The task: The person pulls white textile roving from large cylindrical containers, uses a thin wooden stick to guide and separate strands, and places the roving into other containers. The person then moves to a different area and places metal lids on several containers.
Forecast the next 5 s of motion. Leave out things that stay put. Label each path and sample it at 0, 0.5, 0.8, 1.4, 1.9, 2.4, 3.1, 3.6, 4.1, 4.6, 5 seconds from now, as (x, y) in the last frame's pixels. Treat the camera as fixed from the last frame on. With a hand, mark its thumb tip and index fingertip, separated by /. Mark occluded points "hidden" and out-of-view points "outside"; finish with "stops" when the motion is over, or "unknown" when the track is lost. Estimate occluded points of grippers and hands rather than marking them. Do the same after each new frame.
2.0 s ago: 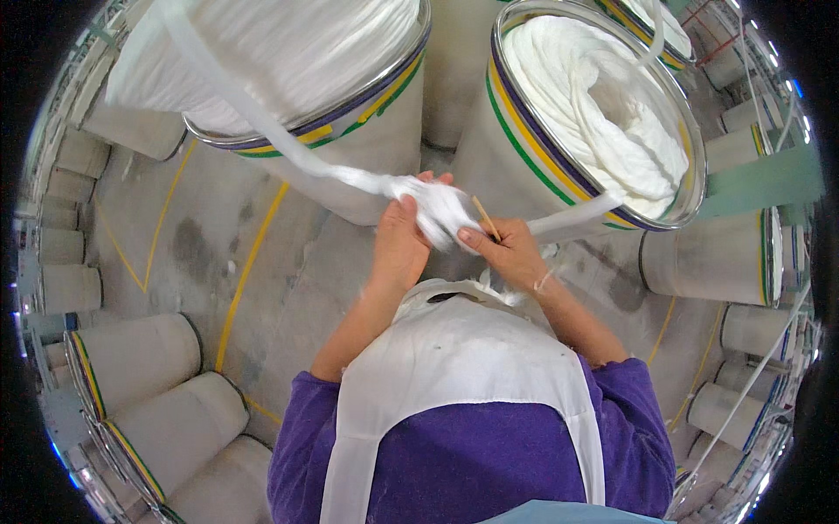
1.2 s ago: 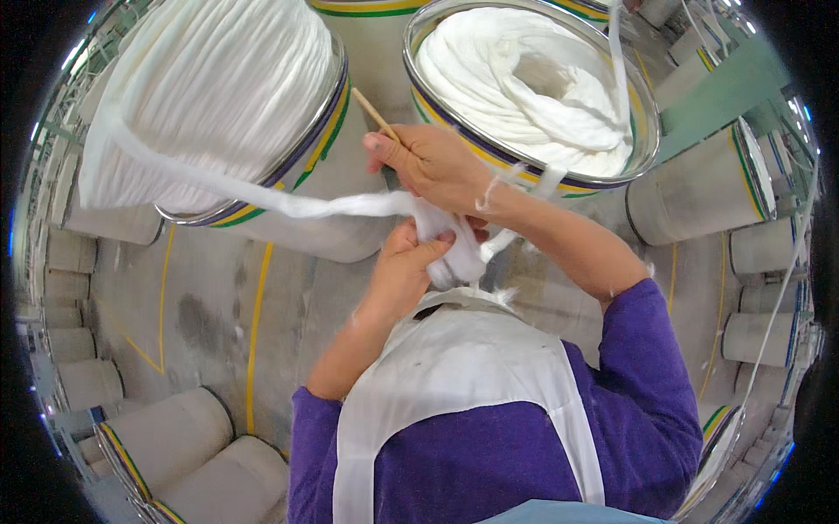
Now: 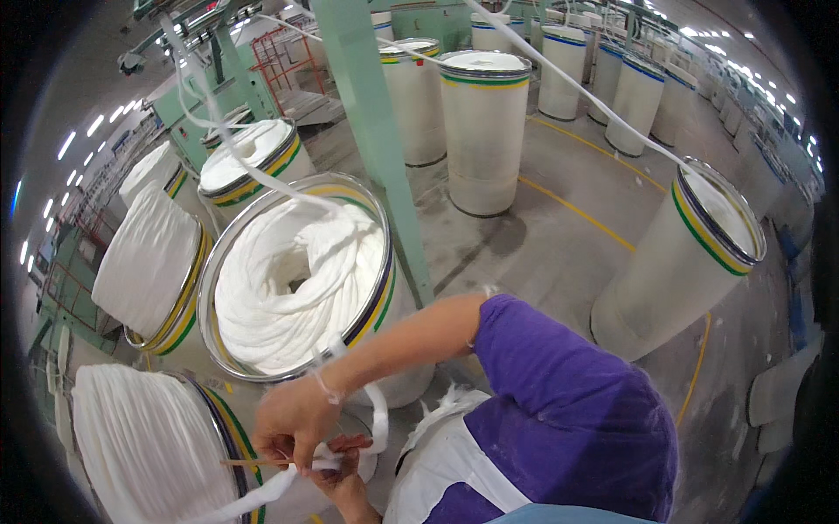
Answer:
white roving strand: (299, 469) (303, 450) (297, 449) (296, 440) (316, 455) (309, 460) (309, 460) hidden hidden hidden hidden
thin wooden stick: (256, 462) (255, 439) (256, 433) (257, 421) hidden hidden hidden hidden hidden hidden hidden
left hand: (352, 448)/(333, 434) (341, 435)/(330, 414) (343, 428)/(338, 415) (342, 424)/(358, 413) (323, 440)/(341, 427) (379, 517)/(377, 514) outside outside outside (166, 487)/(171, 489) (150, 455)/(155, 459)
right hand: (307, 477)/(283, 462) (296, 454)/(285, 446) (293, 449)/(286, 441) (286, 447)/(284, 437) (343, 401)/(331, 396) (379, 233)/(359, 239) outside outside (224, 440)/(228, 437) (201, 428)/(203, 425) (144, 375)/(149, 374)

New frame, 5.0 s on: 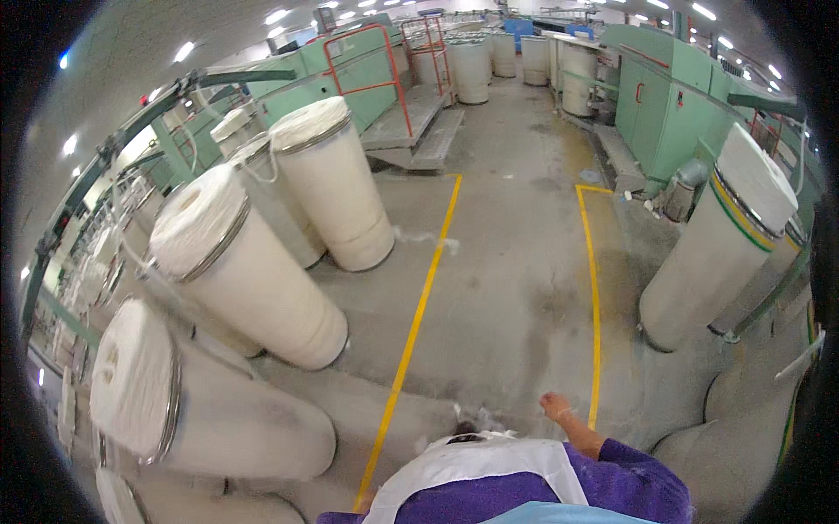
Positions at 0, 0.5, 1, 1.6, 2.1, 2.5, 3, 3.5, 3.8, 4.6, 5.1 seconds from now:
left hand: (389, 488)/(386, 491) (444, 278)/(442, 282) (427, 277)/(427, 282) (461, 144)/(459, 149) (462, 153)/(461, 158) (475, 102)/(474, 106) (483, 117)/(481, 121) (481, 90)/(479, 93) (494, 79)/(494, 81) (492, 73)/(492, 74) (497, 68)/(496, 69)
right hand: (537, 402)/(541, 401) (575, 350)/(578, 354) (531, 201)/(531, 203) (532, 157)/(534, 160) (513, 119)/(513, 122) (520, 113)/(522, 116) (528, 97)/(529, 101) (536, 97)/(538, 101) (536, 95)/(538, 98) (529, 77)/(530, 81) (526, 64)/(527, 66)

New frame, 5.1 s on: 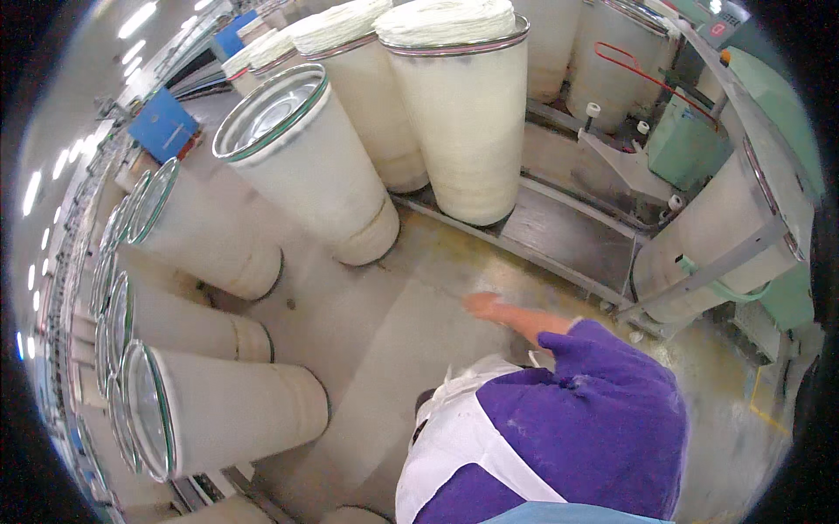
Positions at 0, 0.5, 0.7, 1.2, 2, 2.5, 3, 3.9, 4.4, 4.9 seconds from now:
thin wooden stick: hidden (296, 189) (288, 128) (297, 125) hidden hidden hidden hidden hidden hidden
empty white can with green rim: (315, 164) (315, 164) (315, 164) (305, 165) (274, 153) (242, 153) (220, 159) (184, 173) (168, 181) (154, 197)
left hand: (417, 450)/(417, 450) (294, 346)/(293, 347) (235, 222)/(233, 216) (262, 155)/(256, 161) (231, 137)/(224, 141) (213, 129)/(206, 134) (201, 135)/(197, 137) (172, 145)/(169, 146) (154, 162)/(152, 163) (139, 178)/(138, 179)
right hand: (462, 306)/(466, 305) (285, 189)/(293, 189) (280, 132)/(284, 129) (284, 124)/(287, 122) (244, 114)/(252, 117) (222, 110)/(227, 113) (210, 111)/(211, 112) (173, 128)/(176, 130) (156, 146)/(158, 146) (139, 164)/(142, 164)

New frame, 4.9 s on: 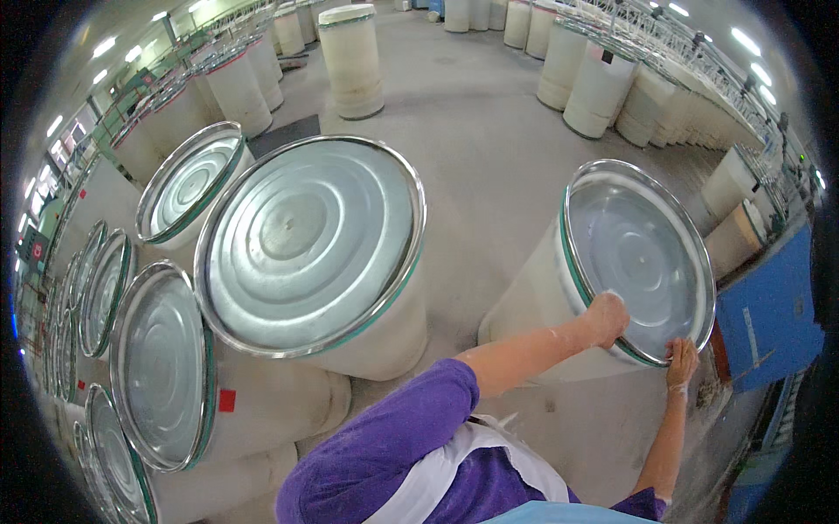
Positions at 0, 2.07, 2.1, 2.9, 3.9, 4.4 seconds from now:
empty white can with green rim: (610, 278) (313, 75) (310, 77) (262, 99) (159, 127) (158, 130)
left hand: (605, 339)/(607, 329) (334, 97)/(326, 95) (332, 97)/(325, 95) (297, 113)/(295, 114) (178, 121)/(171, 120) (140, 129)/(132, 129)
right hand: (680, 338)/(671, 347) (343, 59)/(345, 64) (339, 60)/(342, 65) (303, 74)/(309, 79) (181, 97)/(176, 100) (278, 127)/(284, 129)

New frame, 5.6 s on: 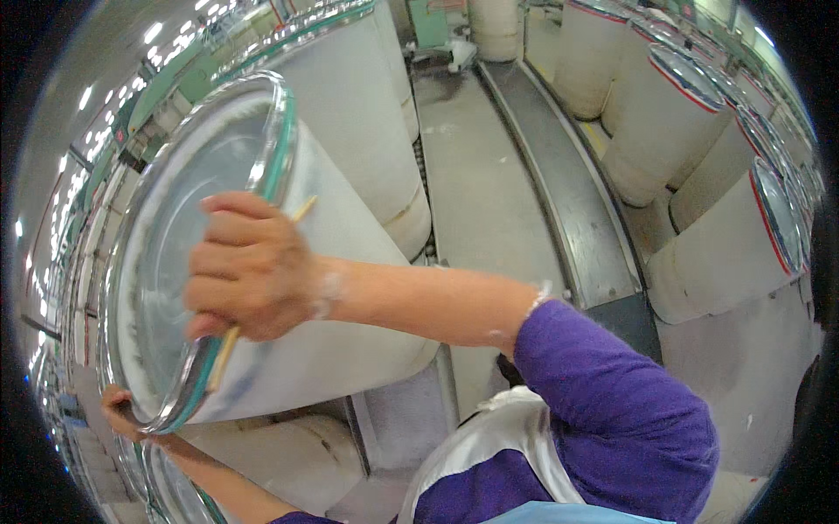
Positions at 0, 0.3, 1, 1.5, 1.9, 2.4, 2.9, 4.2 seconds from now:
thin wooden stick: (260, 288) (297, 102) (264, 64) (386, 56) (336, 46) hidden hidden (644, 403)
empty white can with green rim: (269, 269) (297, 200) (300, 163) (292, 115) (290, 75) (310, 41) (342, 59) hidden
left hand: (117, 390)/(122, 390) (124, 302)/(127, 315) (126, 252)/(119, 262) (152, 292)/(145, 294) (167, 186)/(170, 184) (227, 87)/(229, 88) (260, 49)/(256, 50) (612, 254)/(608, 248)
right hand: (191, 315)/(210, 287) (270, 99)/(277, 100) (254, 55)/(263, 66) (352, 58)/(372, 56) (317, 37)/(326, 44) (355, 6)/(347, 16) (442, 130)/(447, 136) (650, 395)/(635, 396)

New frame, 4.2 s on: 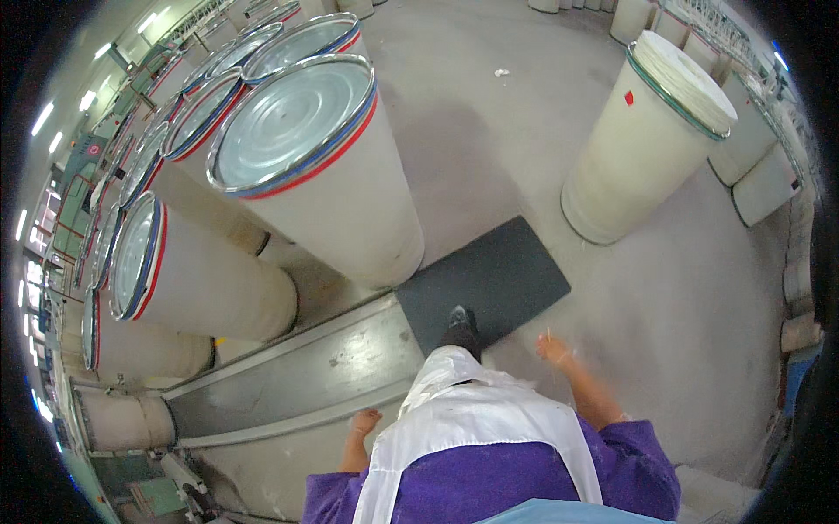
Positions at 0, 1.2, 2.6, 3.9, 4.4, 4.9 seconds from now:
thin wooden stick: (547, 337) hidden (477, 16) hidden outside outside
empty white can with red and blue rim: (312, 50) (350, 35) (425, 37) (419, 1) outside outside
left hand: (384, 414)/(376, 412) (341, 46)/(331, 52) (396, 9)/(394, 9) outside outside outside
right hand: (538, 336)/(537, 348) (548, 106)/(547, 116) (475, 16)/(476, 19) outside/(424, 1) outside outside

